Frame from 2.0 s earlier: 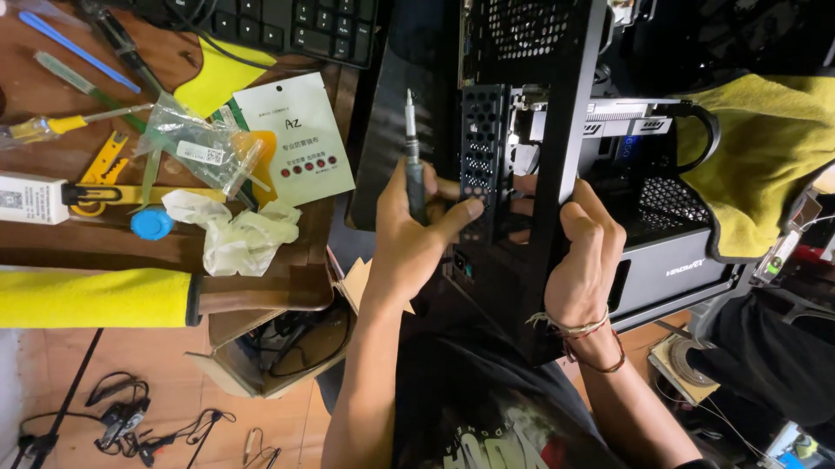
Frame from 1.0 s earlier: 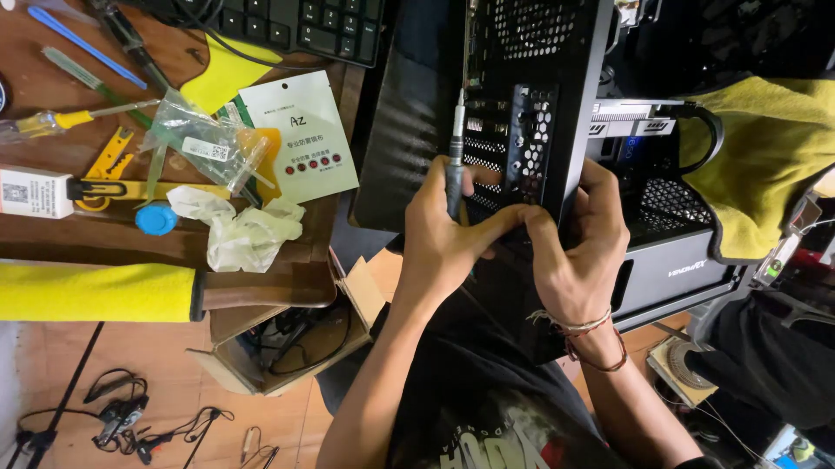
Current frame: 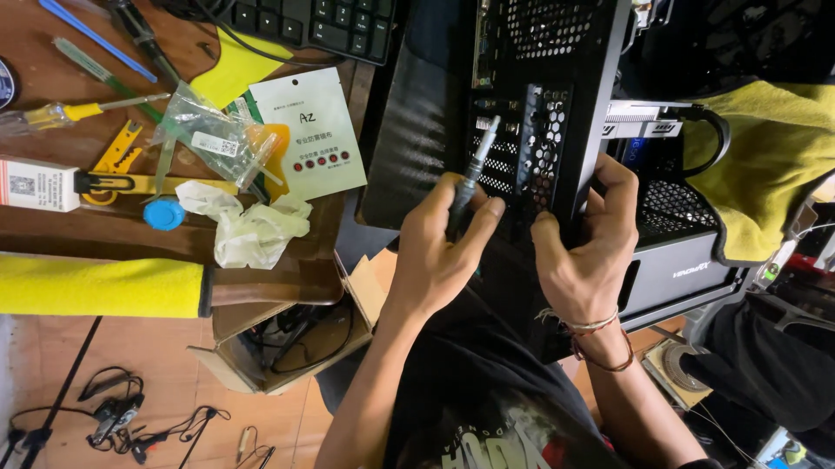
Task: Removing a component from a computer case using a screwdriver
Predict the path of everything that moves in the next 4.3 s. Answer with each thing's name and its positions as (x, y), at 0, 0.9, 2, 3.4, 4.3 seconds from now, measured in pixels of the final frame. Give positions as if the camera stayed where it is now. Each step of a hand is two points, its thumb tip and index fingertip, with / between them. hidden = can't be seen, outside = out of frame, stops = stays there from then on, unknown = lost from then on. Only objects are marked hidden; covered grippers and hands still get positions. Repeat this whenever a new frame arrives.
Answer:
gray precision screwdriver: (470, 182) (489, 202) (480, 221) (480, 229) (488, 233)
left hand: (499, 209)/(485, 209) (491, 213)/(491, 192) (478, 230)/(488, 217) (474, 241)/(485, 221) (485, 245)/(492, 224)
right hand: (545, 223)/(578, 166) (546, 198)/(551, 198) (541, 204)/(542, 187) (551, 212)/(551, 189) (574, 214)/(551, 200)

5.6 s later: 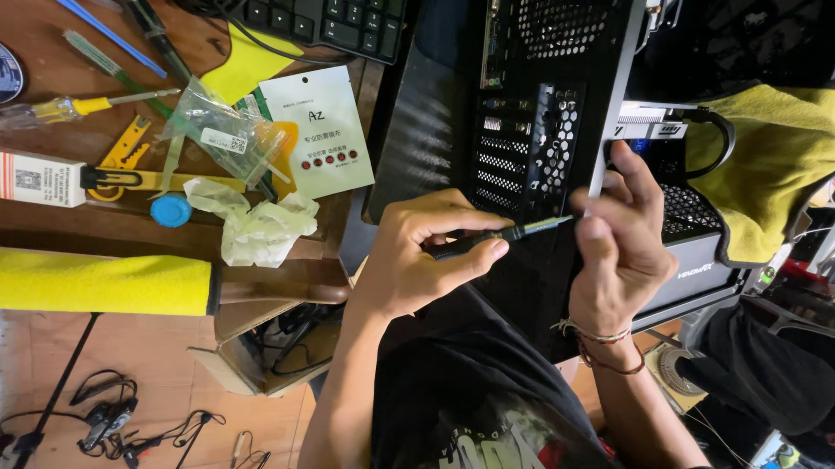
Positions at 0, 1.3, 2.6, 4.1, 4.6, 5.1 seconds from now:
gray precision screwdriver: (504, 234) (497, 202) (514, 197) (454, 199) (454, 195) (448, 191)
left hand: (503, 247)/(509, 225) (502, 210)/(501, 187) (509, 210)/(491, 216) (461, 204)/(451, 192) (460, 201)/(451, 190) (457, 196)/(445, 185)
right hand: (593, 221)/(576, 204) (543, 201)/(572, 241) (553, 194)/(564, 210) (552, 192)/(565, 256) (548, 192)/(559, 251) (533, 203)/(555, 212)

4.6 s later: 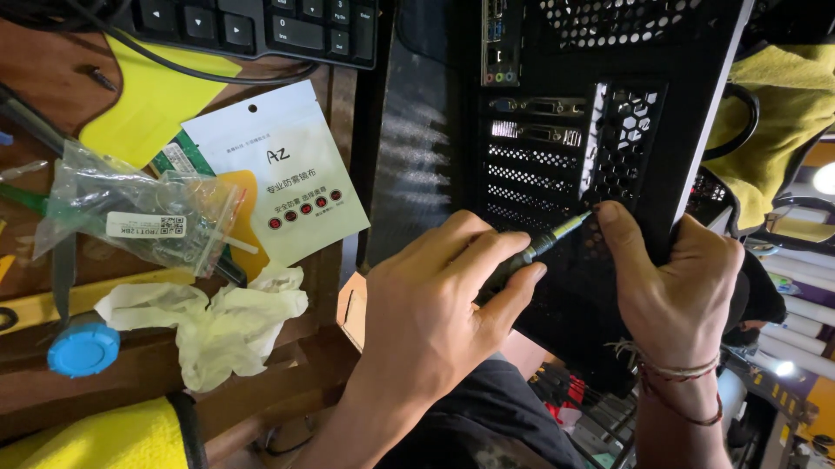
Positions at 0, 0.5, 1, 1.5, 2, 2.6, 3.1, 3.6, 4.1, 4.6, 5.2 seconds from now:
gray precision screwdriver: (528, 251) (520, 247) (519, 241) (526, 217) (534, 193) (520, 206) (538, 216) (583, 242) (595, 244) (652, 238) (636, 270)
black perforated slot cover plate: (624, 154) (621, 157) (618, 157) (610, 181) (609, 183) (613, 166) (614, 170) (618, 157) stops
left hand: (539, 258)/(524, 247) (531, 252)/(516, 241) (528, 247)/(513, 234) (533, 219)/(520, 208) (542, 200)/(528, 188) (533, 211)/(516, 198) (551, 222)/(533, 205) (594, 253)/(576, 229) (604, 250)/(593, 236) (620, 234)/(623, 275) (672, 236)/(652, 308)
right hand: (605, 207)/(633, 279) (587, 223)/(614, 229) (574, 225)/(604, 212) (599, 134)/(660, 196) (592, 137)/(666, 205) (596, 164)/(620, 175) (587, 211)/(614, 240) (618, 203)/(625, 235) (620, 201)/(636, 245) (627, 208)/(638, 248) (653, 208)/(656, 243)

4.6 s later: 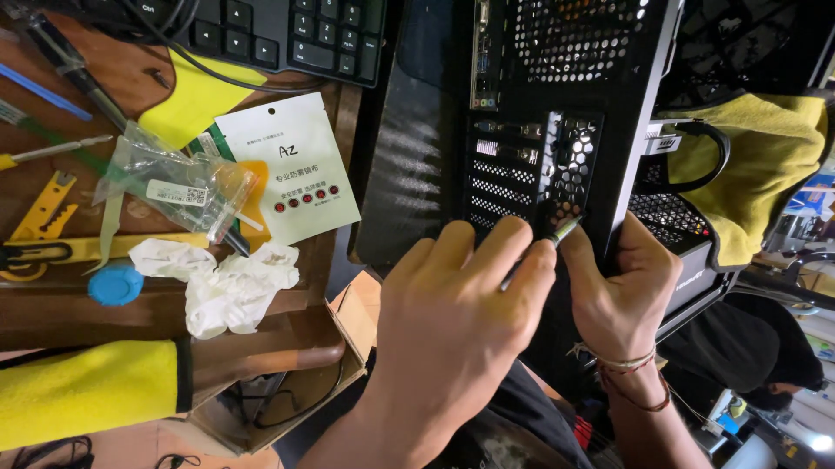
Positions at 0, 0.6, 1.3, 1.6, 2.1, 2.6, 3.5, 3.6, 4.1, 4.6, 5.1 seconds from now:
gray precision screwdriver: (552, 238) (533, 261) (518, 187) (492, 114) (486, 104) (482, 118) (480, 121) (474, 128) (479, 90) (531, 92) (501, 71)
left hand: (528, 233)/(528, 266) (560, 235)/(544, 294) (514, 212)/(496, 200) (547, 119)/(524, 128) (554, 125)/(509, 127) (551, 143)/(509, 141) (552, 142)/(504, 148) (558, 148)/(494, 149) (557, 108)/(513, 113) (559, 107)/(535, 124) (599, 107)/(529, 112)
right hand: (573, 224)/(580, 261) (590, 225)/(595, 257) (580, 219)/(589, 251) (576, 219)/(581, 239) (542, 221)/(558, 244) (556, 208)/(571, 244) (530, 211)/(558, 222) (514, 199)/(550, 223) (514, 201)/(552, 225) (531, 185)/(559, 225) (543, 182)/(574, 236)

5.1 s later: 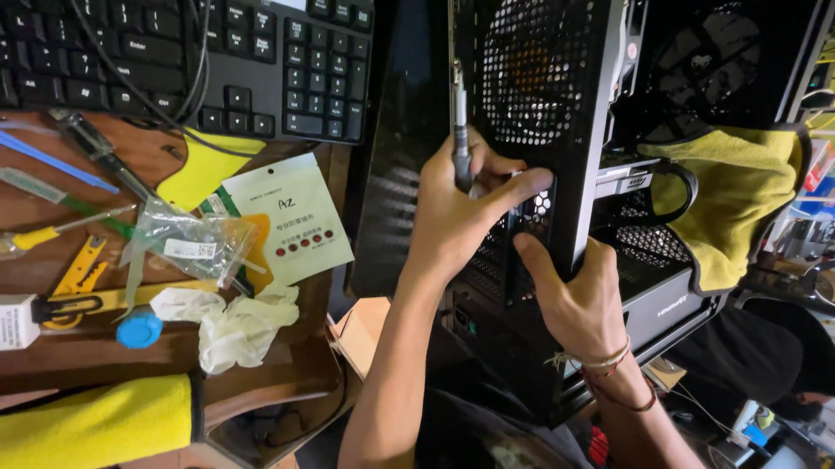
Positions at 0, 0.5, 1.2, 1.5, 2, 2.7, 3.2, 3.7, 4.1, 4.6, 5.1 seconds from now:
gray precision screwdriver: (462, 149) (459, 142) (456, 136) (455, 140) (448, 144) (446, 156) (454, 168) (467, 234) (476, 257) (488, 287) (497, 286)
black perforated slot cover plate: (531, 225) (524, 244) (523, 251) (522, 253) (520, 249) (521, 252) (523, 258) (528, 236) stops
left hand: (547, 179)/(489, 181) (538, 178)/(477, 169) (536, 181)/(470, 163) (537, 178)/(471, 165) (526, 168)/(466, 164) (523, 171)/(464, 179) (524, 181)/(477, 197) (504, 250)/(474, 273) (492, 272)/(466, 291) (485, 299)/(474, 294) (489, 298)/(468, 312)
right hand: (512, 233)/(541, 282) (562, 196)/(596, 196) (544, 175)/(592, 214) (553, 177)/(591, 213) (557, 171)/(580, 204) (546, 176)/(589, 220) (547, 179)/(591, 226) (536, 252)/(553, 278) (525, 254)/(540, 268) (526, 255)/(544, 274) (524, 258)/(544, 277)

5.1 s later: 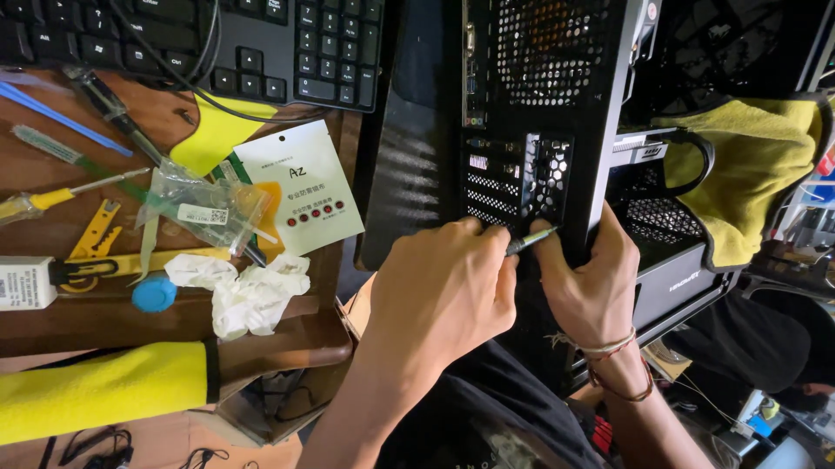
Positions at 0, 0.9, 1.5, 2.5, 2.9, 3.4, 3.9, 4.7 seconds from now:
gray precision screwdriver: (514, 246) (529, 246) (534, 240) (550, 234) stops
left hand: (507, 257)/(484, 273) (528, 258)/(497, 285) (499, 263)/(512, 226) (505, 272)/(526, 220) (515, 253)/(529, 223) (507, 260)/(525, 233) (501, 258)/(533, 229) (512, 234)/(517, 251)
right hand: (541, 220)/(561, 240) (565, 248)/(573, 237) (564, 231)/(572, 247) (568, 231)/(574, 250) (566, 233)/(578, 241) (569, 236)/(607, 221) (578, 228)/(566, 230) (571, 235)/(607, 221)

